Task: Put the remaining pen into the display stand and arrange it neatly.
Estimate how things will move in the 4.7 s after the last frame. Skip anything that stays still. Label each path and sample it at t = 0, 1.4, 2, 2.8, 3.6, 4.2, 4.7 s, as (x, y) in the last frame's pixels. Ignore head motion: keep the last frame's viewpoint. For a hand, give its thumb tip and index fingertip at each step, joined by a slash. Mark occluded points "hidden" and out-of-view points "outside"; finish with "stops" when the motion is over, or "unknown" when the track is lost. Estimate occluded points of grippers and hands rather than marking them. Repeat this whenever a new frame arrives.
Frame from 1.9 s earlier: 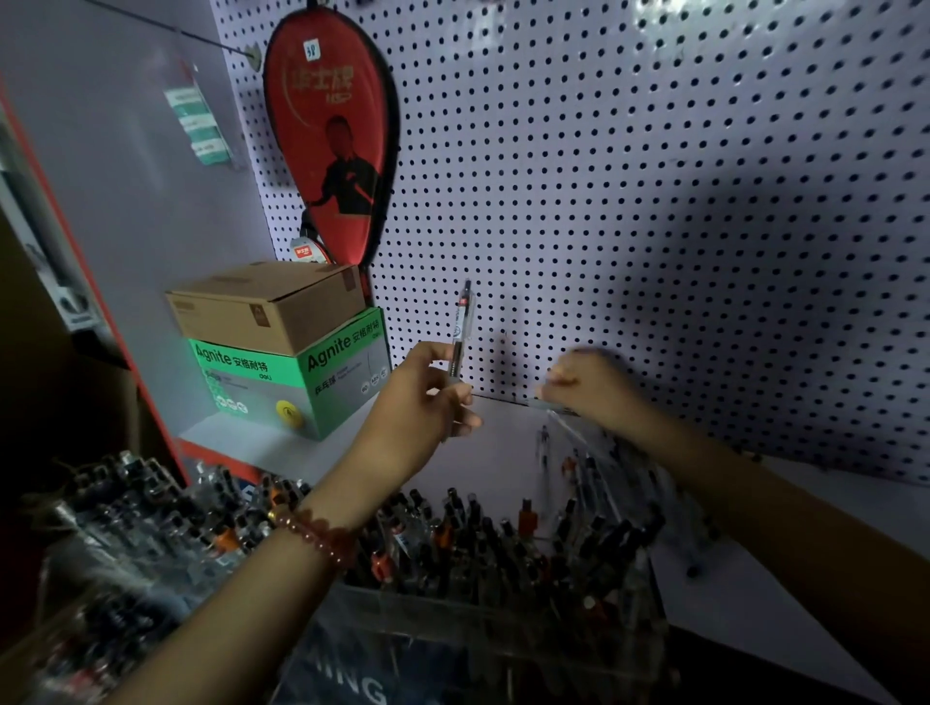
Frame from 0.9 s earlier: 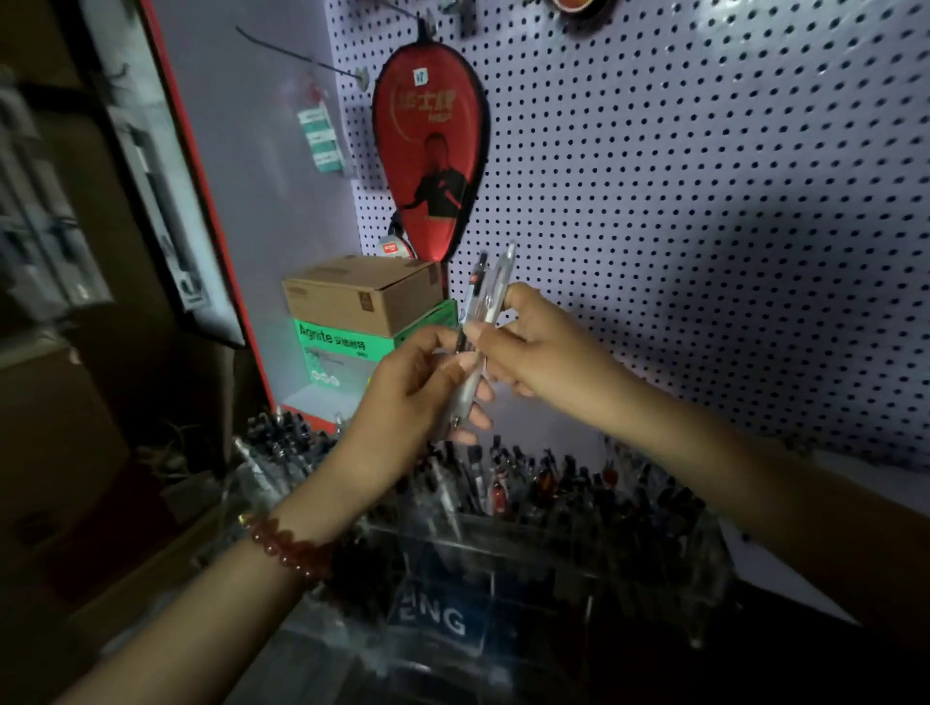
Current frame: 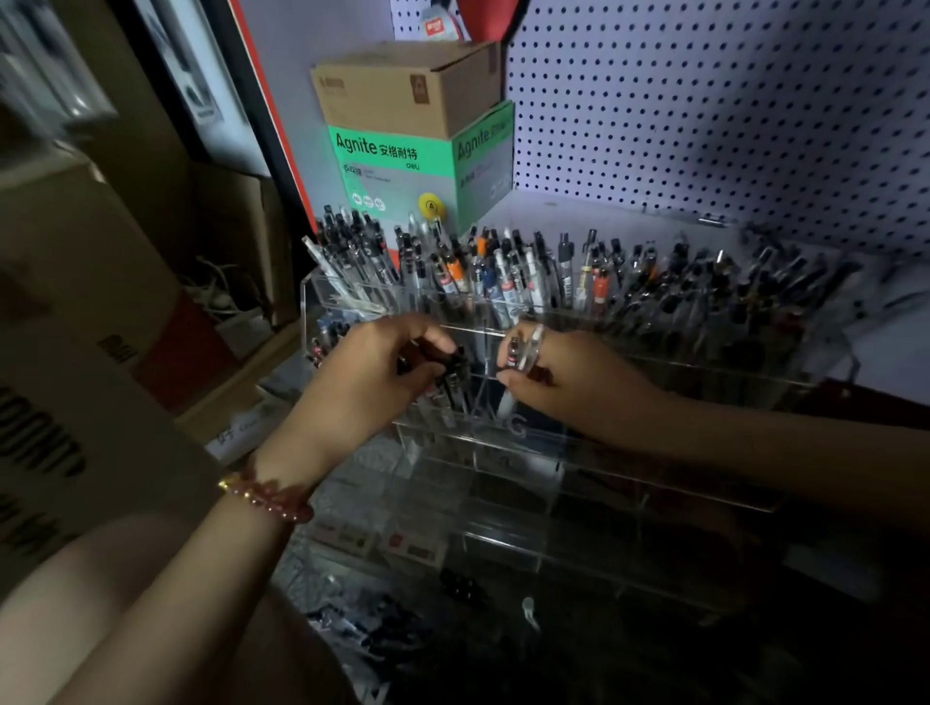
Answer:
clear pen with dark tip: hidden hidden hidden (714, 199) (711, 140) (715, 137) (734, 29)
clear pen with dark blue clicker: (827, 204) (827, 204) (827, 204) (827, 204) (755, 253) (761, 235) outside
left hand: (437, 366)/(453, 349) (508, 271)/(528, 234) (674, 187)/(680, 198) (683, 172)/(674, 196) (669, 172)/(661, 185) (671, 168)/(658, 186) (682, 94)/(683, 114)
right hand: (494, 366)/(511, 370) (598, 166)/(624, 208) (673, 260)/(670, 265) (717, 179)/(708, 195) (706, 274)/(761, 275) (703, 247)/(748, 256) outside/(764, 23)

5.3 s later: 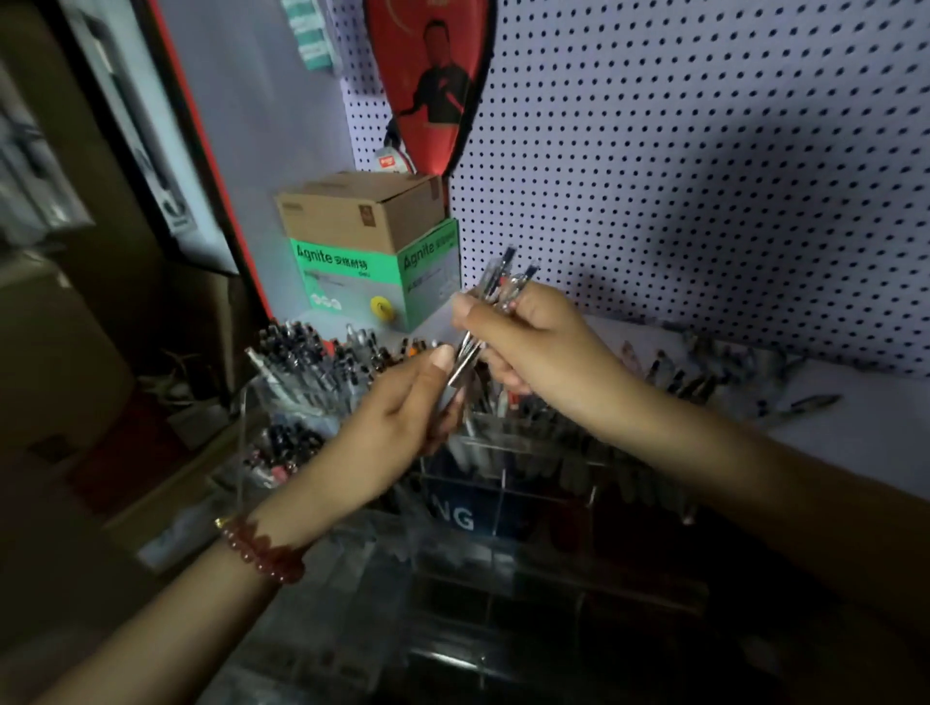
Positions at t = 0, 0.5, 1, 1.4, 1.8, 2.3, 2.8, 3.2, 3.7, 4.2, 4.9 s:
clear pen with dark tip: (472, 317) (441, 459) (439, 477) (421, 498) (423, 494) hidden hidden hidden hidden hidden hidden
clear pen with dark blue clicker: (485, 331) (445, 469) (446, 485) (425, 508) (429, 501) hidden hidden hidden hidden hidden hidden
left hand: (457, 342)/(460, 404) (392, 494)/(398, 450) (403, 490)/(418, 456) (404, 501)/(418, 446) (403, 482)/(416, 448) (397, 481)/(410, 442) (401, 489)/(410, 439) (414, 465)/(407, 435) (597, 271)/(604, 266) (612, 307)/(618, 318) (615, 314)/(627, 324)
right hand: (455, 299)/(469, 333) (418, 446)/(473, 461) (426, 474)/(460, 482) (419, 517)/(445, 511) (422, 500)/(450, 512) (420, 484)/(437, 490) (409, 492)/(454, 486) (426, 470)/(466, 481) (678, 233)/(691, 275) (659, 372)/(651, 354) (678, 321)/(666, 333)

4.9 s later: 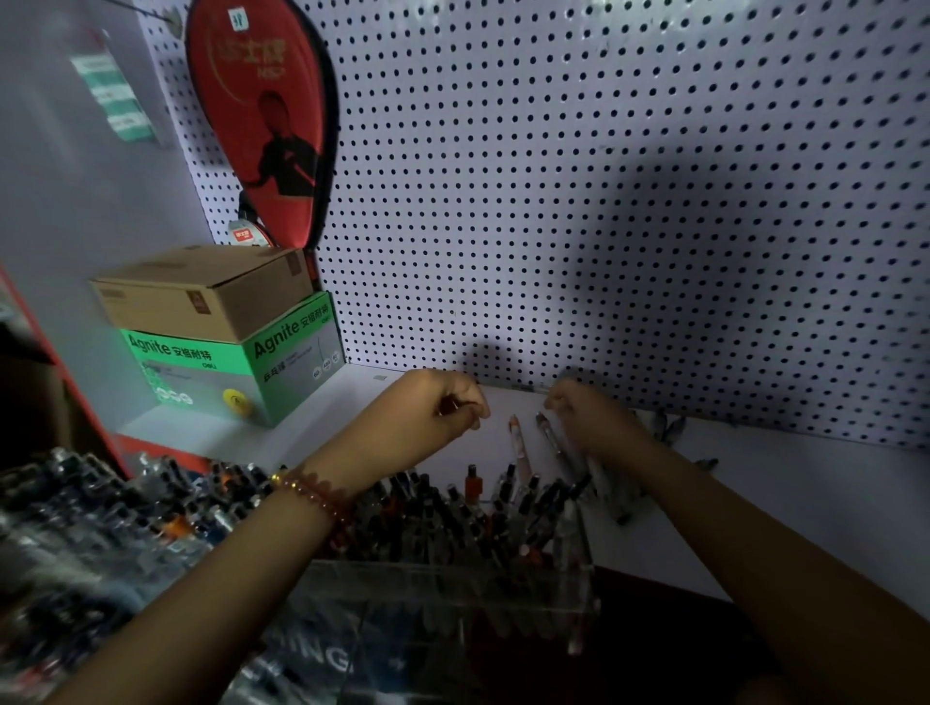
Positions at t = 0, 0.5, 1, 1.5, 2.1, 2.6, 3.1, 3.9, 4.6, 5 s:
white retractable pen: hidden (497, 336) (484, 346) (485, 344) (409, 281) (265, 479) (257, 526) (233, 663) (210, 629) (232, 641)
gray pen with dark clicker: (555, 445) (555, 445) (563, 435) (571, 425) (432, 306) (269, 500) (264, 546) (239, 673) (210, 655) (236, 664)
left hand: (474, 405)/(487, 415) (482, 381)/(488, 394) (462, 370)/(465, 384) (465, 369)/(467, 385) (386, 333)/(421, 343) (213, 555)/(214, 600) (136, 686)/(181, 612) (228, 664)/(235, 642) (195, 635)/(211, 617) (182, 638)/(198, 629)
right hand: (555, 395)/(547, 407) (481, 313)/(507, 283) (542, 454)/(575, 446) (552, 419)/(580, 423) (403, 307)/(409, 307) (267, 432)/(252, 457) (261, 470)/(281, 498) (216, 638)/(186, 643) (171, 606)/(168, 645) (199, 645)/(219, 666)

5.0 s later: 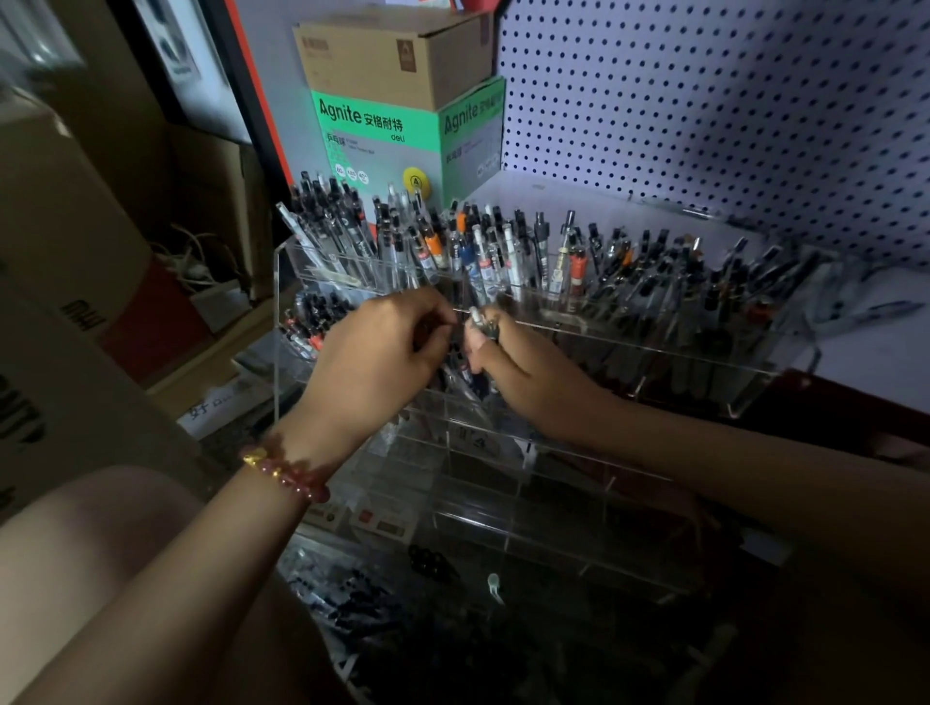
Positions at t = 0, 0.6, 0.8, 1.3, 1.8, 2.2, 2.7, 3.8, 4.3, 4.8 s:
gray pen with dark clicker: (491, 346) (500, 377) hidden hidden hidden hidden hidden hidden hidden hidden
orange-topped white pen: (699, 259) (699, 259) (699, 259) (699, 259) (699, 259) (699, 259) (737, 152) (696, 152) (714, 69) (574, 194)
clear pen with frosted grip: hidden hidden hidden hidden hidden hidden hidden (788, 230) (802, 10) (605, 189)
left hand: (445, 324)/(455, 321) (467, 373)/(484, 335) (481, 375)/(492, 358) (492, 372)/(495, 377) (509, 309)/(506, 298) (655, 146)/(623, 175) (777, 120)/(772, 149) (724, 135)/(753, 136) (784, 38)/(794, 46) (576, 250)/(559, 233)
right hand: (462, 329)/(467, 351) (469, 397)/(490, 376) (469, 400)/(488, 390) (487, 332)/(511, 350) (799, 136)/(760, 167) (712, 270)/(689, 272) (755, 153)/(794, 135) (777, 247)/(796, 245) (796, 62)/(807, 68) (591, 167)/(587, 179)

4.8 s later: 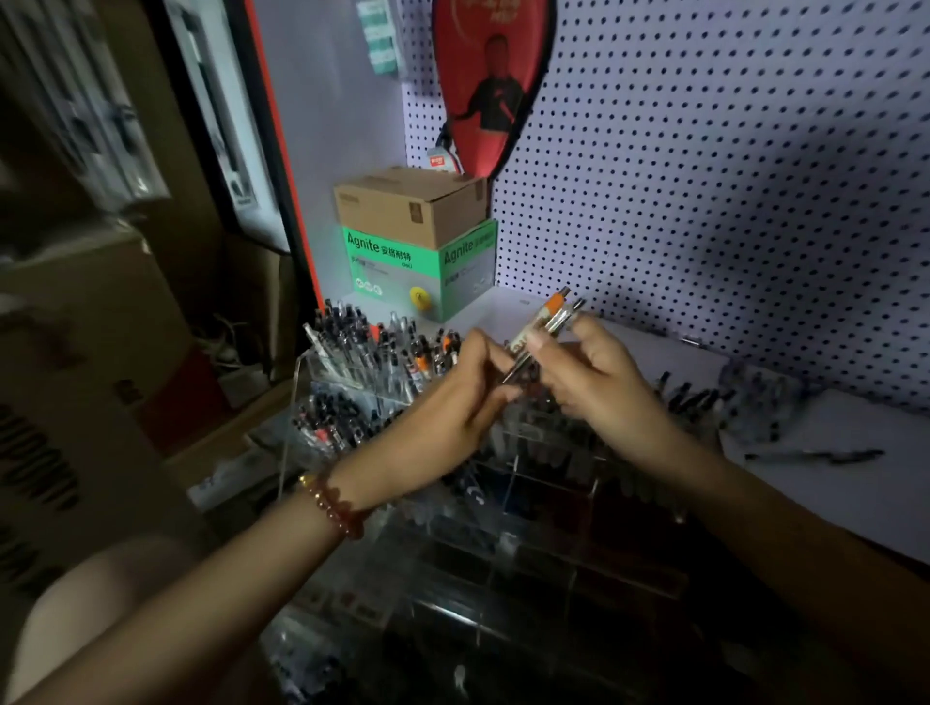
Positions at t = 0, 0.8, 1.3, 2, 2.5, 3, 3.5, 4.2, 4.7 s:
orange-topped white pen: (529, 333) (489, 426) (469, 470) hidden hidden hidden hidden hidden hidden
clear pen with frosted grip: (538, 343) (487, 442) (478, 463) (466, 474) (462, 462) hidden hidden hidden hidden
left hand: (518, 385)/(507, 370) (433, 472)/(442, 443) (442, 481)/(427, 453) (451, 474)/(450, 452) (446, 472)/(449, 427) (442, 473)/(441, 429) (436, 461)/(425, 413) (699, 410)/(711, 407) (818, 464)/(801, 454)
right hand: (523, 332)/(527, 334) (479, 410)/(483, 421) (464, 461)/(486, 467) (465, 490)/(475, 471) (457, 491)/(459, 478) (449, 474)/(460, 466) (453, 466)/(466, 454) (758, 376)/(747, 376) (820, 443)/(805, 438)

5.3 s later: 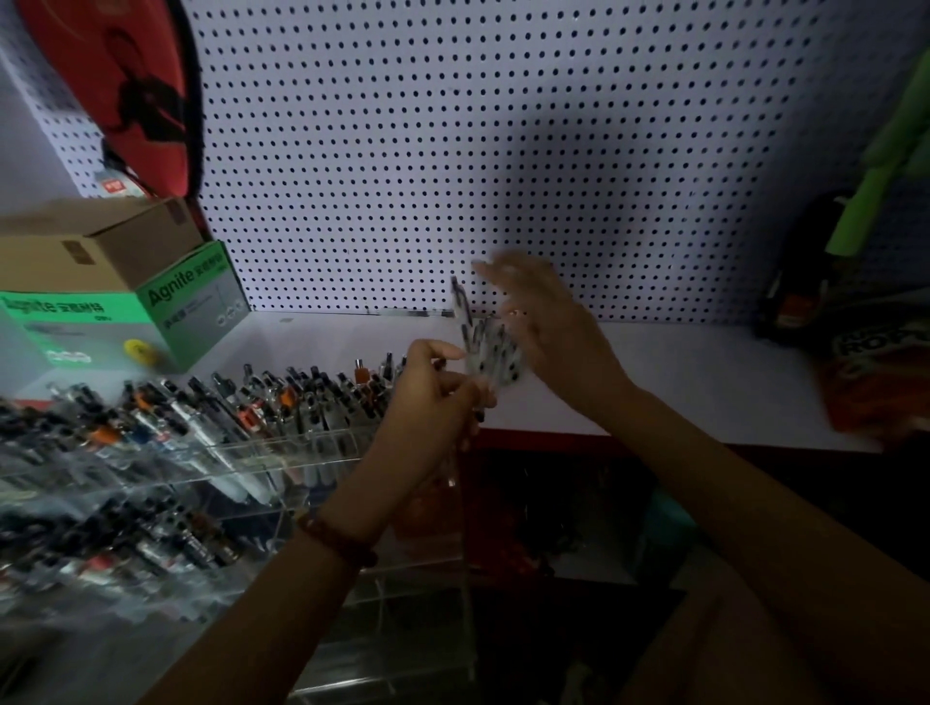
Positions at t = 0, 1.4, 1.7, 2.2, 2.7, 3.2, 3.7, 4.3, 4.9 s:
clear gray pen with black clicker: (466, 334) (204, 312) (134, 386) (194, 426) hidden hidden hidden hidden hidden
clear gray pen with black clip: hidden (222, 337) (123, 427) (175, 451) hidden hidden hidden hidden hidden
left hand: (481, 371)/(462, 351) (225, 373)/(217, 344) (132, 454)/(148, 422) (148, 553)/(136, 499) (171, 563)/(162, 513) (170, 566)/(152, 518) (189, 535)/(173, 508) (206, 550)/(174, 515) (183, 510)/(169, 486)
right hand: (517, 315)/(479, 276) (221, 433)/(221, 419) (108, 459)/(148, 412) (128, 407)/(176, 422) (124, 529)/(191, 517) (207, 559)/(224, 540) (208, 543)/(209, 527) (203, 514)/(230, 507) (208, 494)/(229, 503)

